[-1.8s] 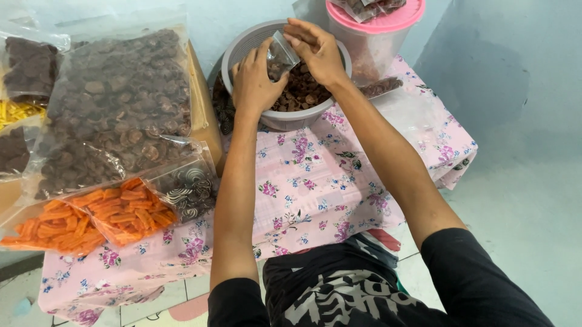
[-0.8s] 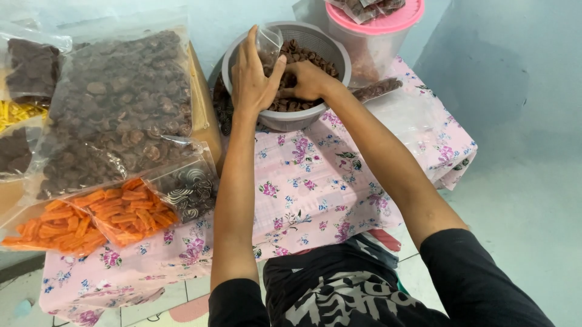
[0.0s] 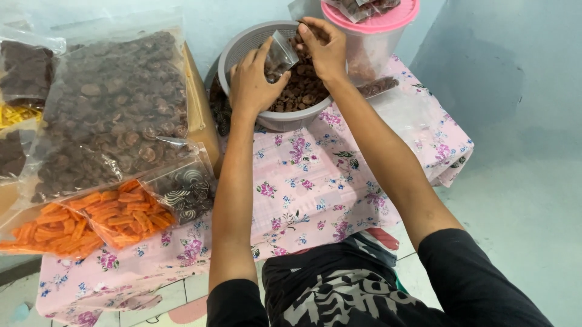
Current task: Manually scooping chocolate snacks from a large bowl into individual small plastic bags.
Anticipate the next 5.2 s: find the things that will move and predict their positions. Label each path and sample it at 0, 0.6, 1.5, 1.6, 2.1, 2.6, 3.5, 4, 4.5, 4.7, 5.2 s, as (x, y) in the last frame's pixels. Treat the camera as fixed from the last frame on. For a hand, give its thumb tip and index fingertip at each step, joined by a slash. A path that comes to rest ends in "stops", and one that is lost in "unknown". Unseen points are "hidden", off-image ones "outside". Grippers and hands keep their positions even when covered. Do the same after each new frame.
left hand: (289, 72)/(271, 36) (290, 75)/(274, 39) (290, 74)/(273, 40) (291, 74)/(273, 41) (291, 75)/(274, 41) (290, 74)/(272, 40) (292, 66)/(259, 25) (272, 69)/(263, 44) (278, 62)/(267, 40) (282, 63)/(264, 40) (276, 72)/(269, 44)
right hand: (298, 28)/(301, 20) (294, 34)/(297, 28) (292, 41)/(292, 38) (292, 40)/(290, 39) (300, 44)/(291, 36) (303, 37)/(298, 41) (274, 97)/(278, 89) (269, 101)/(274, 83) (279, 94)/(279, 87) (279, 87)/(278, 77) (291, 48)/(291, 44)

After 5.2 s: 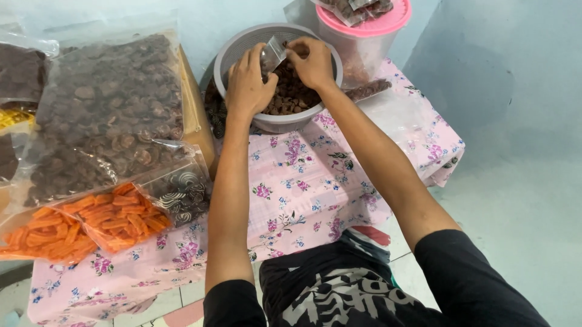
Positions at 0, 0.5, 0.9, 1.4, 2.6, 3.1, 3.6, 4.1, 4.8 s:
small clear zip bag of chocolate snacks: (271, 57) (272, 57) (272, 62) (274, 62) (272, 60) (272, 60) (264, 53) (256, 52) (268, 56)
left hand: (271, 74)/(264, 46) (274, 74)/(265, 50) (281, 78)/(262, 44) (282, 79)/(262, 45) (280, 75)/(262, 45) (279, 78)/(263, 43) (288, 65)/(246, 27) (281, 57)/(238, 26) (282, 66)/(253, 22)
right hand: (286, 50)/(286, 46) (287, 37)/(283, 30) (281, 43)/(286, 30) (284, 41)/(291, 30) (286, 38)/(285, 38) (287, 44)/(280, 45) (266, 93)/(260, 74) (271, 102)/(265, 79) (281, 80)/(277, 81)

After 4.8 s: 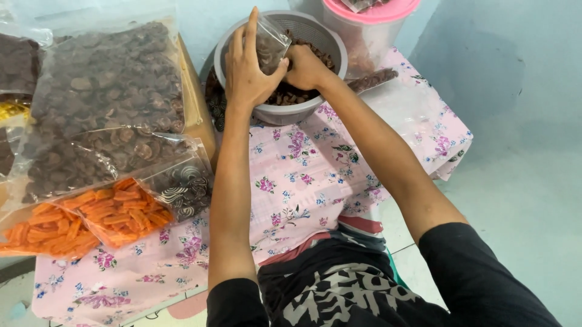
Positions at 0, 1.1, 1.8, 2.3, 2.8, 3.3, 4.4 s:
left hand: (284, 58)/(253, 11) (279, 72)/(261, 35) (281, 69)/(265, 34) (290, 64)/(264, 33) (288, 55)/(260, 29) (288, 57)/(261, 28) (297, 72)/(264, 29)
right hand: (282, 71)/(279, 73) (287, 27)/(292, 11) (286, 27)/(283, 16) (292, 30)/(282, 28) (296, 41)/(289, 42) (277, 86)/(284, 80) (290, 27)/(289, 20)

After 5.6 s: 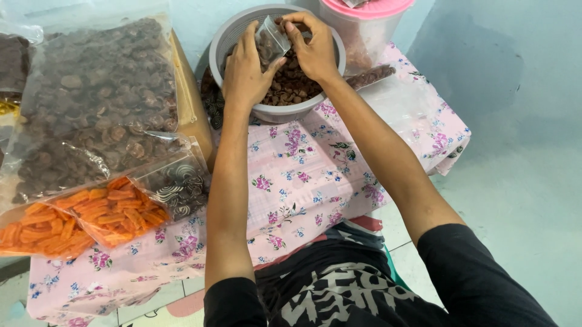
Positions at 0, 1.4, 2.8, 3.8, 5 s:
left hand: (286, 59)/(255, 21) (286, 66)/(259, 26) (273, 52)/(252, 21) (283, 56)/(257, 19) (280, 60)/(260, 24)
right hand: (286, 22)/(281, 21) (282, 27)/(276, 21) (276, 84)/(280, 73) (272, 20)/(279, 13) (293, 71)/(300, 72)

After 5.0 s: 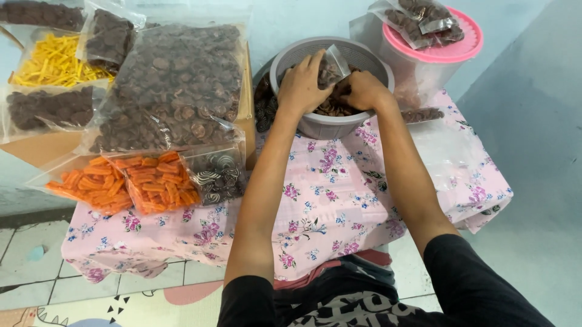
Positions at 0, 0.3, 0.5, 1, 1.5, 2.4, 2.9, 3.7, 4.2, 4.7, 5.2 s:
small clear zip bag of chocolate snacks: (329, 69) (335, 66) (333, 56) (332, 65) (332, 65) (328, 59) (328, 61) (329, 65) (325, 64) (314, 65) (320, 57)
left hand: (333, 85)/(324, 51) (334, 80)/(330, 46) (334, 70)/(326, 33) (321, 79)/(329, 46) (326, 81)/(328, 46) (333, 73)/(318, 36) (326, 75)/(323, 43) (334, 78)/(323, 47) (323, 79)/(323, 43) (336, 285)/(326, 286) (335, 243)/(335, 242)
right hand: (343, 97)/(348, 100) (345, 94)/(347, 98) (351, 65)/(349, 65) (357, 49)/(363, 42) (345, 43)/(351, 36) (345, 74)/(340, 70) (322, 96)/(324, 84) (348, 46)/(351, 41) (330, 60)/(330, 57) (334, 51)/(337, 52) (339, 38)/(340, 33)

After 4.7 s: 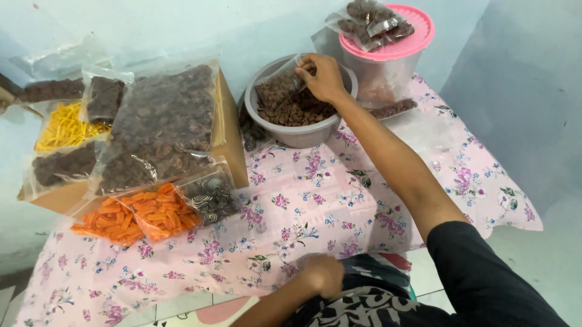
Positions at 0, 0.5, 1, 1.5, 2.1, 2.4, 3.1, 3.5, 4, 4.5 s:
small clear zip bag of chocolate snacks: (280, 84) (280, 78) (290, 132) (283, 79) (299, 74) (301, 70) (297, 62) (291, 61) stops
left hand: (334, 285)/(324, 287) (343, 245)/(344, 244) (347, 282)/(349, 276) unknown
right hand: (295, 69)/(299, 69) (293, 58)/(293, 54) (316, 120)/(313, 116) (301, 68)/(302, 64) (304, 64)/(306, 58) (305, 59)/(305, 54) (304, 91)/(306, 77) (303, 82)/(310, 80) (304, 74)/(307, 70) (307, 59)/(306, 50)

